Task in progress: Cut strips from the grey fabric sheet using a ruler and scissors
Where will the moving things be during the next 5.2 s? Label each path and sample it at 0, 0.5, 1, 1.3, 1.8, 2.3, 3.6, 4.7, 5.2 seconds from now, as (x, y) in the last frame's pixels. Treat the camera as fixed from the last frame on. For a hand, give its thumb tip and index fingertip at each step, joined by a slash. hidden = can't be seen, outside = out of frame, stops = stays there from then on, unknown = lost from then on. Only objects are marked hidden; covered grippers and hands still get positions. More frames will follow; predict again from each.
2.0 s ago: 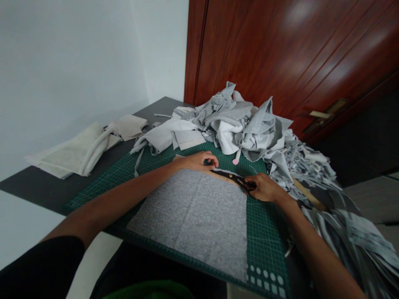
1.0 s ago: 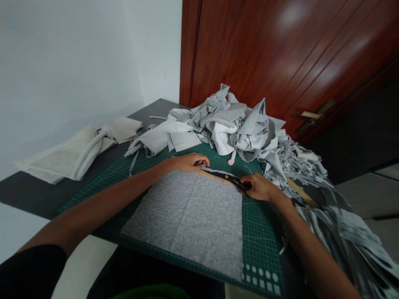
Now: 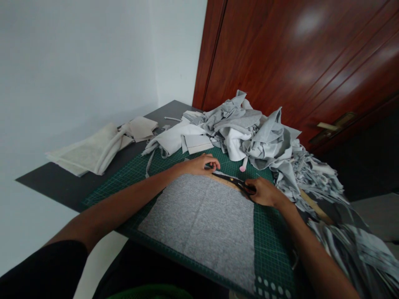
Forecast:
thin grey fabric strip: hidden hidden hidden hidden hidden (216, 173) (215, 172) (211, 166) (217, 170)
left hand: (214, 173)/(218, 171) (213, 172)/(218, 171) (214, 171)/(218, 171) (214, 171)/(218, 171) (214, 171)/(218, 171) (205, 170)/(215, 167) (206, 170)/(211, 168) (204, 172)/(210, 164) (205, 165)/(211, 162)

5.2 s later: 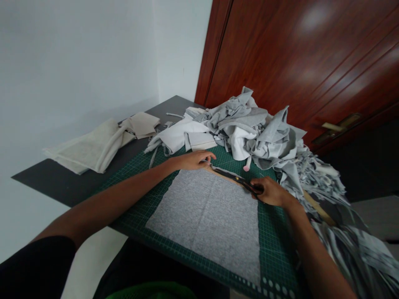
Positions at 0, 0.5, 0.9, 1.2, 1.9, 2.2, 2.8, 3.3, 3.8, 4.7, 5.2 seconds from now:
black scissors: (242, 181) (271, 182) (245, 181) (239, 180) (233, 176) (229, 174) (228, 174) (229, 175) (228, 174) stops
thin grey fabric strip: (221, 169) (225, 170) (222, 168) (220, 166) (218, 164) (218, 164) (218, 164) (218, 164) (216, 163) stops
left hand: (209, 163)/(215, 161) (211, 163)/(217, 161) (212, 162)/(216, 161) (211, 162)/(215, 162) (211, 162)/(215, 161) (211, 163)/(215, 162) (212, 163)/(215, 163) (212, 163)/(215, 163) (201, 160)/(209, 157) (196, 158)/(202, 158) (197, 160)/(203, 160)
right hand: (254, 195)/(256, 195) (273, 193)/(276, 195) (258, 196)/(262, 196) (252, 194)/(253, 194) (244, 190)/(247, 189) (239, 187)/(242, 187) (238, 186)/(243, 187) (238, 186)/(242, 189) (238, 186)/(241, 188) stops

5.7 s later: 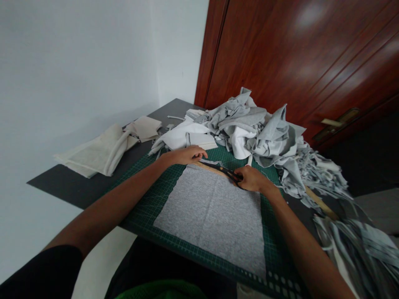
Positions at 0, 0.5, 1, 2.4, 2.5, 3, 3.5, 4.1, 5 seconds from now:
black scissors: (225, 171) (223, 170) (221, 169) (213, 166) (213, 166) (213, 165) (221, 166) (276, 180) (290, 184)
thin grey fabric strip: (215, 163) (215, 162) (215, 163) (213, 161) (213, 161) (213, 161) (206, 153) (220, 163) (254, 157)
left hand: (201, 157)/(206, 160) (202, 157)/(206, 160) (202, 157)/(206, 160) (202, 158)/(207, 155) (202, 158)/(207, 155) (202, 157)/(207, 154) (203, 141)/(205, 138) (229, 147)/(232, 140) (262, 136)/(271, 133)
right hand: (236, 183)/(240, 184) (234, 181)/(236, 182) (232, 181)/(234, 181) (224, 178)/(226, 177) (222, 178)/(225, 177) (225, 176)/(226, 177) (233, 176)/(235, 177) (276, 192)/(279, 191) (300, 199)/(298, 195)

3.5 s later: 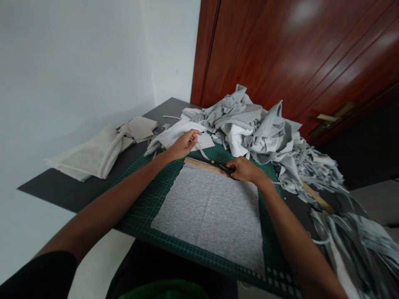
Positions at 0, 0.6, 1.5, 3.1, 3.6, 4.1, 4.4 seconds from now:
black scissors: (218, 164) (273, 176) (287, 180) (294, 187) (306, 193) stops
wooden ruler: (212, 169) (212, 169) (212, 169) (212, 169) (238, 167) (240, 164) (252, 161)
thin grey fabric strip: (202, 152) (218, 161) (253, 155) (249, 171) stops
left hand: (198, 140)/(200, 136) (224, 145)/(227, 138) (258, 133)/(266, 129) (195, 159)/(196, 156) (195, 158)/(194, 157) (199, 153)/(199, 152) (198, 157)/(204, 154)
right hand: (230, 174)/(232, 175) (273, 188)/(276, 187) (297, 194)/(294, 190) (309, 196)/(303, 192) (249, 185)/(243, 174) (254, 174)/(249, 172) (274, 175)/(267, 175)

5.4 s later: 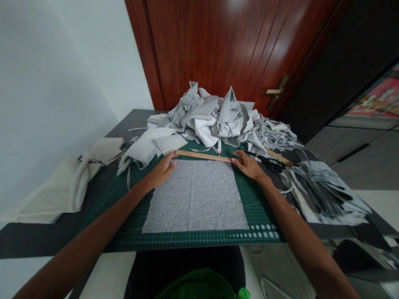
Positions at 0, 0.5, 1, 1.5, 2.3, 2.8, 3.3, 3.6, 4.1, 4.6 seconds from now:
black scissors: (266, 160) (266, 160) (266, 160) (266, 160) (263, 159) (263, 156) (263, 154) (257, 159) (252, 156) (259, 159)
wooden ruler: (204, 156) (201, 158) (203, 165) (198, 175) (205, 176) (206, 176) (205, 175) (205, 175) (205, 176) (202, 174)
left hand: (176, 162)/(178, 153) (171, 156)/(172, 155) (173, 164)/(170, 170) (173, 163)/(171, 168) (182, 171)/(189, 168) (191, 179)/(194, 173) (192, 177)/(195, 174) (191, 177)/(196, 175) (186, 179)/(188, 176) (183, 175)/(184, 174)
right hand: (232, 159)/(233, 157) (228, 164)/(229, 160) (228, 169)/(228, 163) (224, 173)/(223, 170) (272, 167)/(267, 163) unknown

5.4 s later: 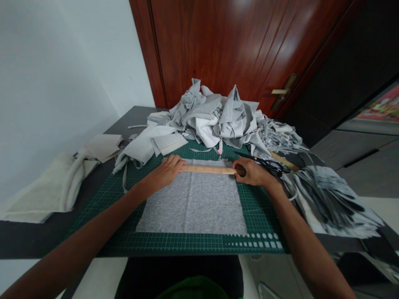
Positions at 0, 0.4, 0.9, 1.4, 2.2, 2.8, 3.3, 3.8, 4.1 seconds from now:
wooden ruler: (203, 169) (204, 161) (204, 163) (204, 162) (204, 163) (203, 163) (203, 163) (204, 163) (180, 161)
left hand: (181, 170)/(185, 168) (186, 161)/(190, 160) (188, 162)/(190, 164) (195, 162)/(197, 165) (201, 162)/(200, 163) (201, 162)/(201, 164) (201, 162)/(200, 163) (200, 162)/(205, 160) (205, 161)/(209, 160)
right hand: (236, 175)/(233, 170) (235, 168)/(232, 164) (235, 168)/(232, 164) (234, 168)/(231, 164) (213, 158)/(210, 161) (211, 160)/(212, 163) stops

